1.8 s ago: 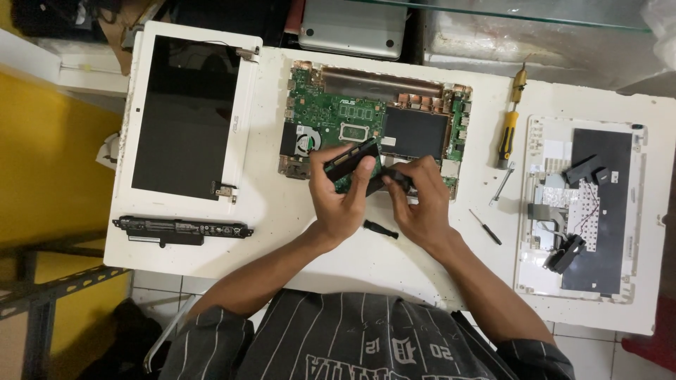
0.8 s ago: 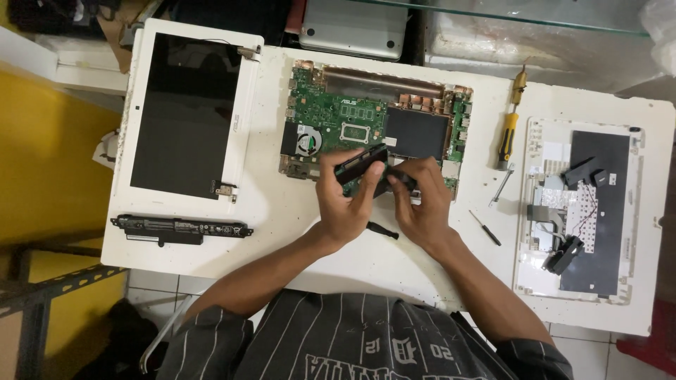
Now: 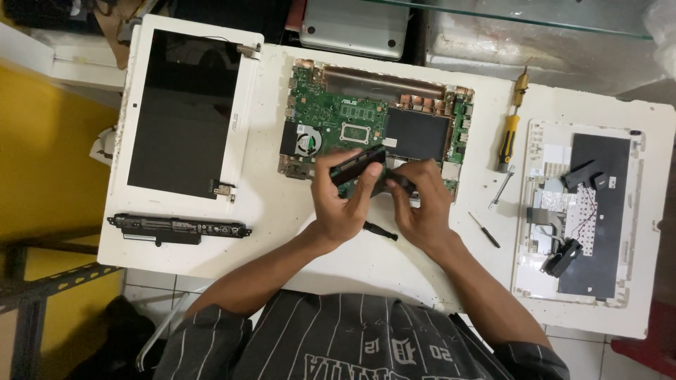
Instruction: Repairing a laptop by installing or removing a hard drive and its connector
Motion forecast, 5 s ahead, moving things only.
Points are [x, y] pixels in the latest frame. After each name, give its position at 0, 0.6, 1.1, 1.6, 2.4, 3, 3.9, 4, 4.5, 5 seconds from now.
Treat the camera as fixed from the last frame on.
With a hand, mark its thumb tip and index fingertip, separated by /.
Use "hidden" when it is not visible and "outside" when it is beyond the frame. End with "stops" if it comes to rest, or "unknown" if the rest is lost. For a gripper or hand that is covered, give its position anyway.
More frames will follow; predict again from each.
laptop hard drive: [358, 172] [355, 171] [378, 181] [377, 179] [373, 180] [374, 181] stops
small dark cleaning pad: [400, 182] [400, 184] [420, 180] stops
left hand: [378, 165]/[359, 153] [377, 164]/[357, 153] [393, 178]/[379, 166] [392, 173]/[377, 161] [388, 174]/[375, 163] [390, 177]/[376, 167] [390, 178]/[379, 167] [390, 178]/[379, 167] [392, 182]/[381, 169] [386, 185]/[376, 170]
right hand: [392, 180]/[392, 177] [389, 182]/[390, 179] [411, 175]/[409, 170] [408, 174]/[407, 171] [405, 176]/[404, 173] [406, 179]/[406, 174] [405, 178]/[406, 176] [406, 177]/[406, 176] [412, 176]/[413, 171] [410, 179]/[413, 175]

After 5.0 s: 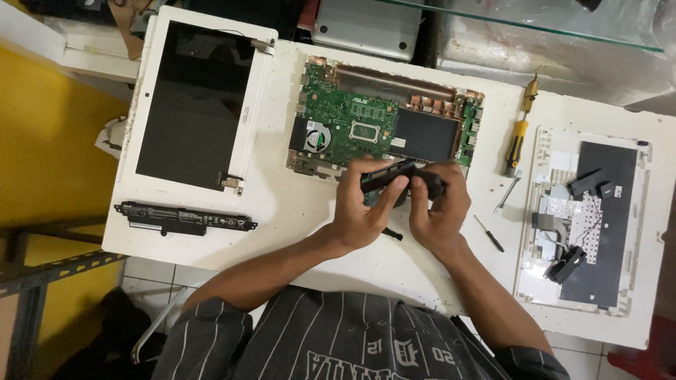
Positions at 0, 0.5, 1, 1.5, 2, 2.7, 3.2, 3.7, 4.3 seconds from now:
laptop hard drive: [387, 182] [389, 181] [381, 176] [387, 177] [385, 173] [388, 174] [382, 168] [392, 177] [385, 178]
left hand: [399, 181]/[389, 166] [402, 182]/[391, 167] [397, 172]/[384, 159] [402, 174]/[389, 162] [400, 171]/[388, 157] [401, 171]/[389, 159] [396, 164]/[384, 152] [406, 177]/[395, 164] [400, 176]/[388, 165]

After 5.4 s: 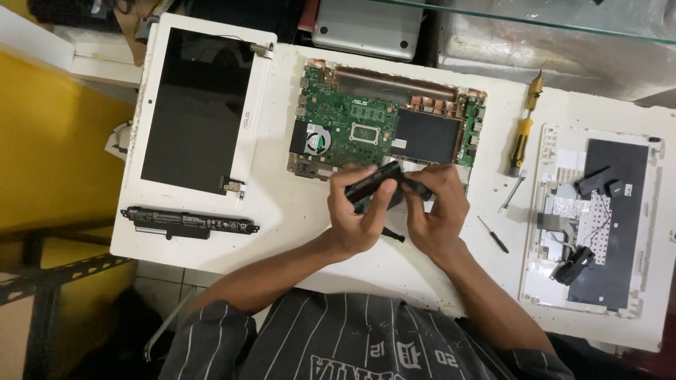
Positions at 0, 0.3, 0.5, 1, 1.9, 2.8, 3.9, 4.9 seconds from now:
laptop hard drive: [375, 188] [358, 178] [370, 188] [374, 189] [359, 176] [363, 182] [364, 173] [366, 172]
small dark cleaning pad: [417, 188] [409, 190] [415, 190] [417, 191] [412, 187] [412, 188] [427, 179] [430, 187]
left hand: [394, 182]/[377, 171] [375, 168]/[354, 160] [390, 180]/[374, 173] [392, 182]/[376, 174] [371, 165]/[352, 158] [379, 176]/[361, 166] [373, 147]/[358, 147] [372, 146]/[358, 145]
right hand: [407, 181]/[407, 176] [400, 182]/[396, 177] [407, 181]/[403, 176] [408, 182]/[405, 177] [403, 179]/[399, 174] [404, 179]/[400, 174] [424, 170]/[408, 173] [409, 181]/[406, 184]

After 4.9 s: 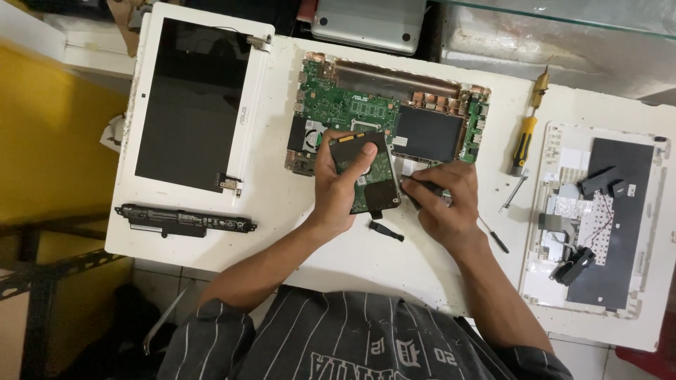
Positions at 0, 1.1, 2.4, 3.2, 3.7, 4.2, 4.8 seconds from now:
laptop hard drive: [364, 173] [364, 175] [374, 187] [379, 188] [383, 193] [385, 193] [401, 183]
small dark cleaning pad: [431, 189] [432, 190] [429, 177] [432, 176] [440, 186] [447, 183] [462, 177]
left hand: [372, 146]/[357, 145] [374, 151]/[360, 146] [389, 160]/[374, 157] [395, 165]/[382, 157] [401, 173]/[389, 166] [403, 175]/[389, 166] [416, 165]/[402, 156]
right hand: [410, 183]/[406, 186] [418, 187]/[407, 185] [427, 171]/[414, 175] [425, 170]/[414, 175] [428, 180]/[416, 186] [432, 179]/[421, 183] [449, 175]/[436, 174]

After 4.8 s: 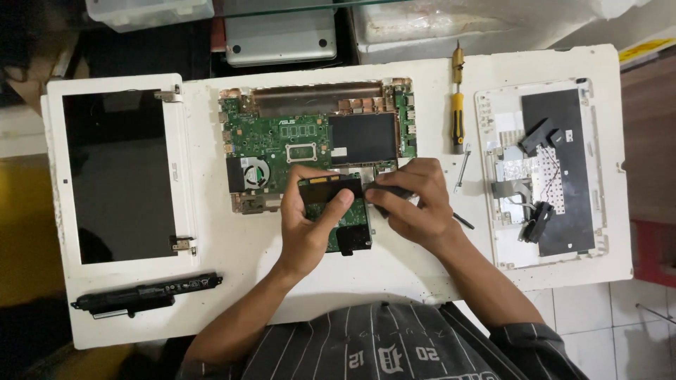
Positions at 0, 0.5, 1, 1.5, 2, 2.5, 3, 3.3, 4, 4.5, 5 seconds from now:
laptop hard drive: [336, 213] [357, 215] [347, 217] [335, 216] [335, 215] [341, 217] [356, 227] [398, 233] [397, 215] [412, 207] [378, 204]
small dark cleaning pad: [392, 192] [417, 191] [408, 192] [397, 187] [397, 182] [403, 187] [426, 181] [436, 204] [442, 208] [450, 210] [431, 208]
left hand: [345, 192]/[331, 185] [369, 200]/[360, 182] [359, 200]/[348, 187] [358, 204]/[343, 187] [354, 202]/[339, 186] [359, 205]/[344, 189] [376, 216]/[361, 196] [414, 231]/[416, 218] [432, 256]/[422, 256] [428, 301]/[393, 171] [396, 207]/[369, 161]
right hand: [378, 194]/[367, 195] [401, 187]/[390, 194] [393, 185]/[383, 195] [385, 184]/[374, 190] [388, 179]/[375, 184] [389, 185]/[380, 189] [419, 172]/[406, 181] [429, 203]/[424, 197] [440, 208]/[429, 219] [438, 208]/[428, 219] [424, 197]/[417, 213]

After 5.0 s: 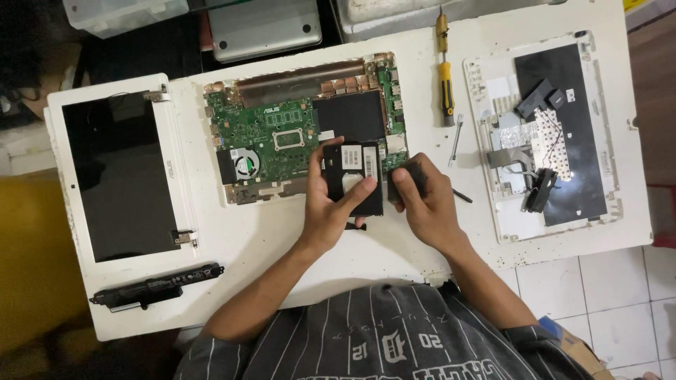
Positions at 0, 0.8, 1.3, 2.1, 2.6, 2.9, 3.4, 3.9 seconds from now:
laptop hard drive: [353, 179] [358, 187] [358, 187] [358, 197] [345, 193] [319, 194] [280, 192] [294, 190]
small dark cleaning pad: [408, 179] [404, 179] [404, 179] [410, 177] [394, 182] [371, 173] [341, 176] [348, 168]
left hand: [369, 181]/[342, 137] [383, 191]/[350, 145] [387, 193]/[353, 150] [382, 206]/[354, 164] [367, 203]/[338, 160] [343, 201]/[307, 160] [304, 192]/[262, 155] [319, 190]/[280, 153]
right hand: [399, 169]/[395, 186] [396, 176]/[395, 185] [394, 173]/[397, 185] [400, 171]/[399, 184] [385, 177]/[386, 192] [365, 171]/[369, 183] [332, 173]/[327, 178] [338, 162]/[340, 170]

